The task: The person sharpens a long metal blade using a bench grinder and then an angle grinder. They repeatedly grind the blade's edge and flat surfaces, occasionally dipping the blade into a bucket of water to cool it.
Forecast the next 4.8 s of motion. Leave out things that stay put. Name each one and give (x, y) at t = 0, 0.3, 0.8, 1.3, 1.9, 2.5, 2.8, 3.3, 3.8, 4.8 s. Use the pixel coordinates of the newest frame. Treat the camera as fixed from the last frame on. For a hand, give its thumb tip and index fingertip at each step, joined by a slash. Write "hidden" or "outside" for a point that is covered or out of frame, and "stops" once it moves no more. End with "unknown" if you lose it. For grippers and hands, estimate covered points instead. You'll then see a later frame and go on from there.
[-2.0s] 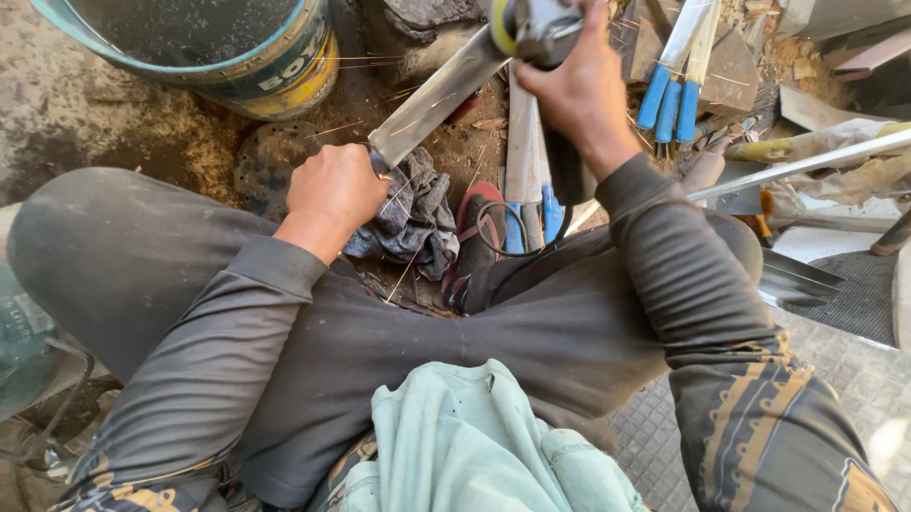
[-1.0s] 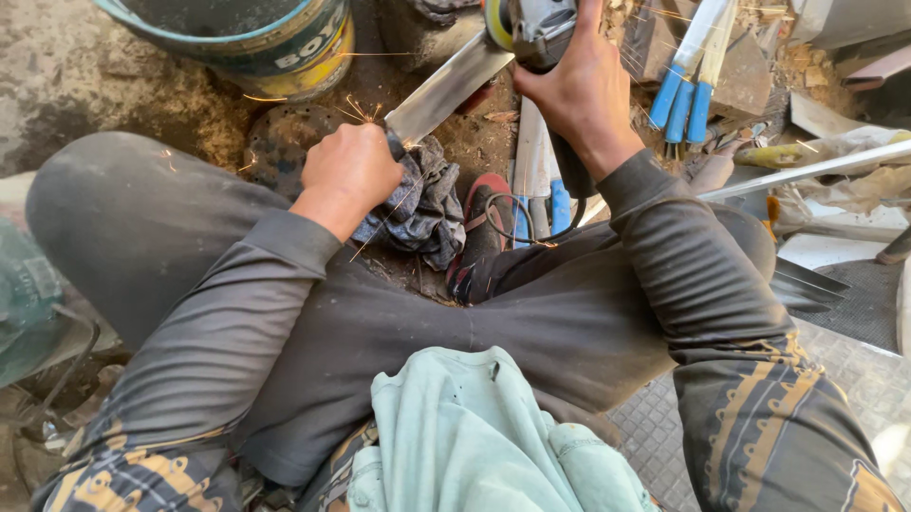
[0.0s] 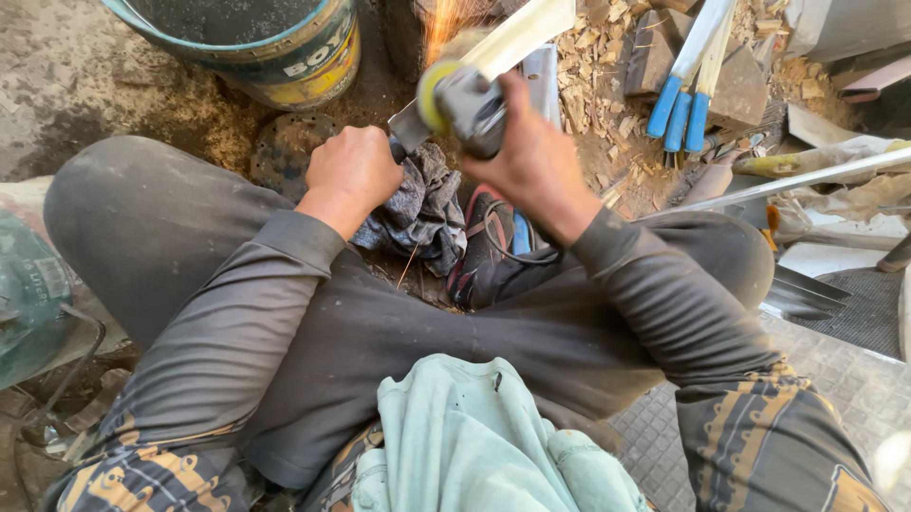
angle grinder with yellow disc: (498, 142) (546, 102) (524, 116) (565, 83) (710, 33) (677, 23) (677, 40) (672, 52) (682, 64) (504, 148)
long blade with black handle: (463, 78) (454, 92) (448, 94) (456, 90) (333, 27) outside (195, 31) (195, 31) hidden hidden
long blade with black handle: hidden hidden hidden hidden hidden hidden hidden (146, 2) outside (440, 104)
left hand: (392, 170)/(377, 159) (396, 169)/(377, 159) (392, 171)/(375, 160) (395, 171)/(376, 161) (346, 125)/(340, 128) outside/(180, 7) outside outside/(126, 12) outside (376, 203)/(351, 189)
right hand: (471, 150)/(511, 72) (507, 103)/(563, 37) (494, 126)/(543, 55) (527, 80)/(587, 16) outside (671, 0)/outside outside (659, 21)/outside (670, 28)/outside (480, 167)/(513, 85)

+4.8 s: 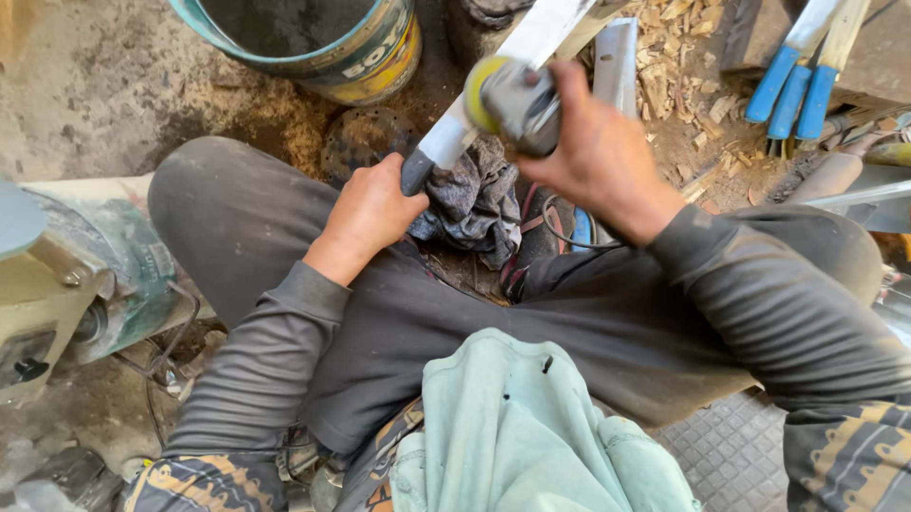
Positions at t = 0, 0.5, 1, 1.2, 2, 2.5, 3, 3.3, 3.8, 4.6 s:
angle grinder with yellow disc: (548, 135) (574, 127) (511, 185) (523, 169) (553, 135) (609, 78) (598, 71) (541, 157) (709, 67) (707, 59)
long blade with black handle: (484, 92) (477, 105) (485, 98) (482, 95) (474, 94) (488, 81) (483, 85) (485, 85) (504, 91) (512, 87)
left hand: (422, 195)/(399, 182) (422, 200)/(398, 182) (422, 200)/(399, 185) (421, 199)/(398, 183) (415, 194)/(394, 177) (415, 192)/(395, 174) (415, 192)/(395, 176) (415, 189)/(397, 174) (421, 184)/(405, 169) (425, 177)/(405, 162)
right hand: (523, 156)/(557, 68) (532, 153)/(576, 69) (496, 195)/(531, 109) (498, 195)/(533, 111) (519, 156)/(568, 78) (572, 85)/(643, 7) (562, 77)/(625, 0) (517, 163)/(561, 86) (667, 54)/outside (671, 32)/outside

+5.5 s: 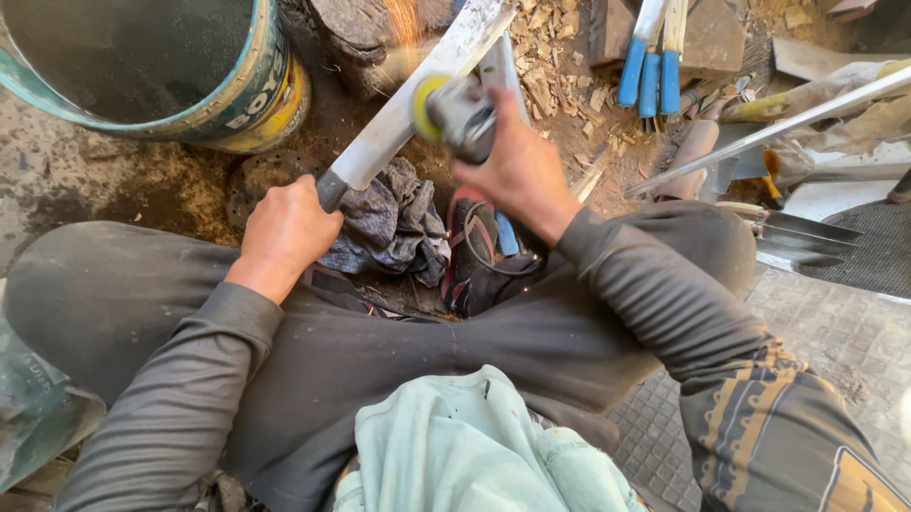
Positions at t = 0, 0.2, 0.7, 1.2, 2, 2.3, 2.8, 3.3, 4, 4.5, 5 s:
angle grinder with yellow disc: (484, 145) (501, 134) (568, 68) (502, 144) (560, 64) (561, 67) (560, 60) (555, 56) (542, 41) (543, 42) (572, 88)
right hand: (460, 163)/(499, 85) (471, 152)/(512, 81) (533, 43)/outside (471, 155)/(514, 88) (528, 47)/outside (516, 48)/outside (519, 44)/(572, 2) (515, 33)/outside (499, 15)/outside (497, 23)/outside (537, 65)/(599, 16)

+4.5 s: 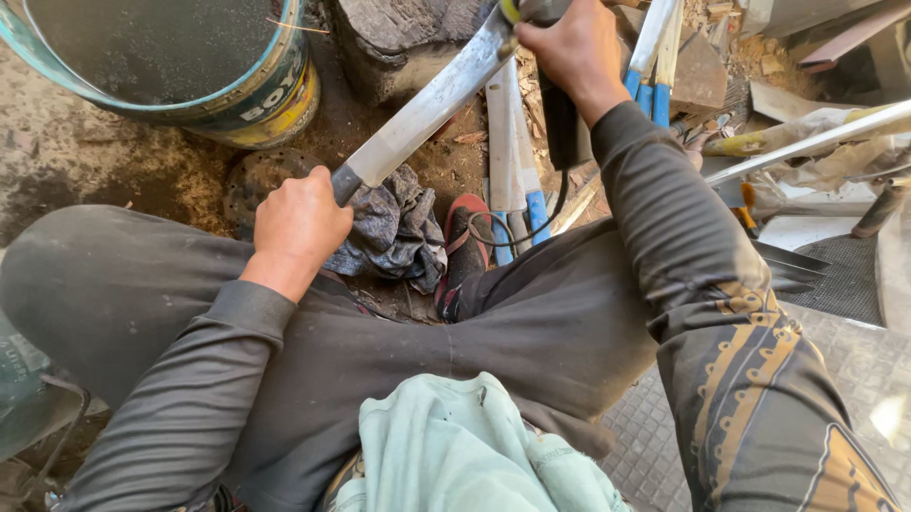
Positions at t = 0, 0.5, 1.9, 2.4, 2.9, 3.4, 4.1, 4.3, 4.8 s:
angle grinder with yellow disc: (558, 57) (580, 103) (470, 121) (556, 79) (421, 186) (528, 106) (485, 145) (427, 188) (458, 149)
right hand: (515, 34)/(558, 3) (549, 79)/(610, 37) (447, 146)/(486, 66) (521, 59)/(592, 3) (408, 199)/(437, 121) (494, 100)/(558, 44) (444, 149)/(497, 80) (414, 200)/(442, 123) (429, 159)/(469, 88)

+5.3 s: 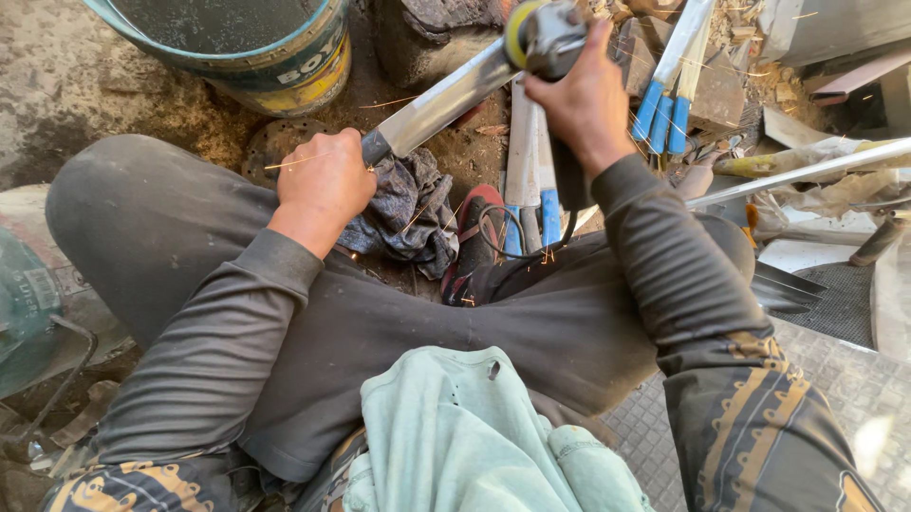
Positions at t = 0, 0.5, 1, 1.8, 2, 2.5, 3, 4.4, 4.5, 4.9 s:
angle grinder with yellow disc: (562, 85) (467, 144) (573, 67) (459, 144) (531, 86) (458, 167) (499, 144) (569, 117) (544, 130) (483, 186)
right hand: (527, 77)/(588, 25) (444, 154)/(495, 54) (542, 51)/outside (439, 158)/(482, 52) (503, 95)/(565, 2) (447, 180)/(480, 79) (475, 152)/(535, 67) (547, 99)/(616, 52) (512, 124)/(586, 64) (454, 194)/(511, 112)

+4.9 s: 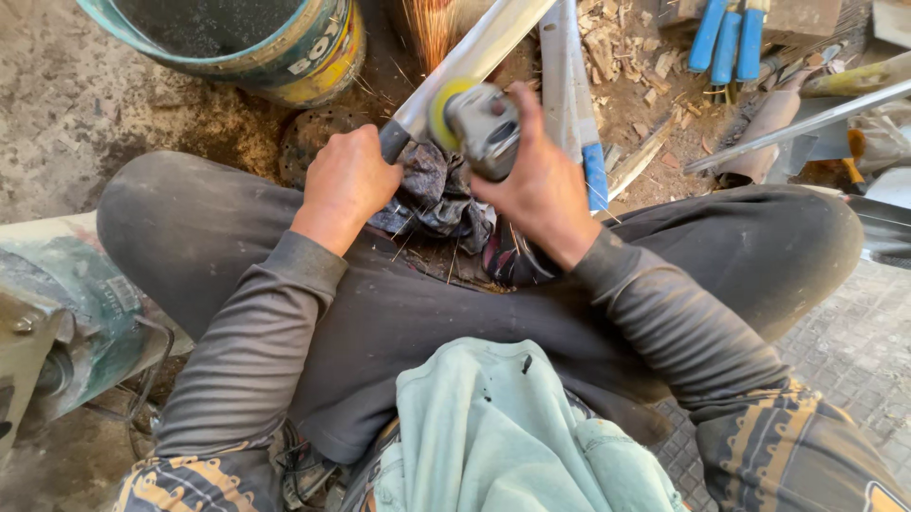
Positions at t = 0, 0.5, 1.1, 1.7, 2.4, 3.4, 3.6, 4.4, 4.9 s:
angle grinder with yellow disc: (501, 164) (598, 68) (586, 73) (503, 150) (619, 36) (598, 52) (638, 18) (474, 120) outside
long blade with black handle: (458, 68) (470, 63) (462, 64) (455, 60) (468, 59) (465, 59) (467, 62) (467, 50) (461, 62)
right hand: (472, 176)/(523, 79) (564, 57)/outside (555, 66)/outside (479, 162)/(526, 69) outside (571, 38)/outside outside (460, 139)/(495, 30) outside

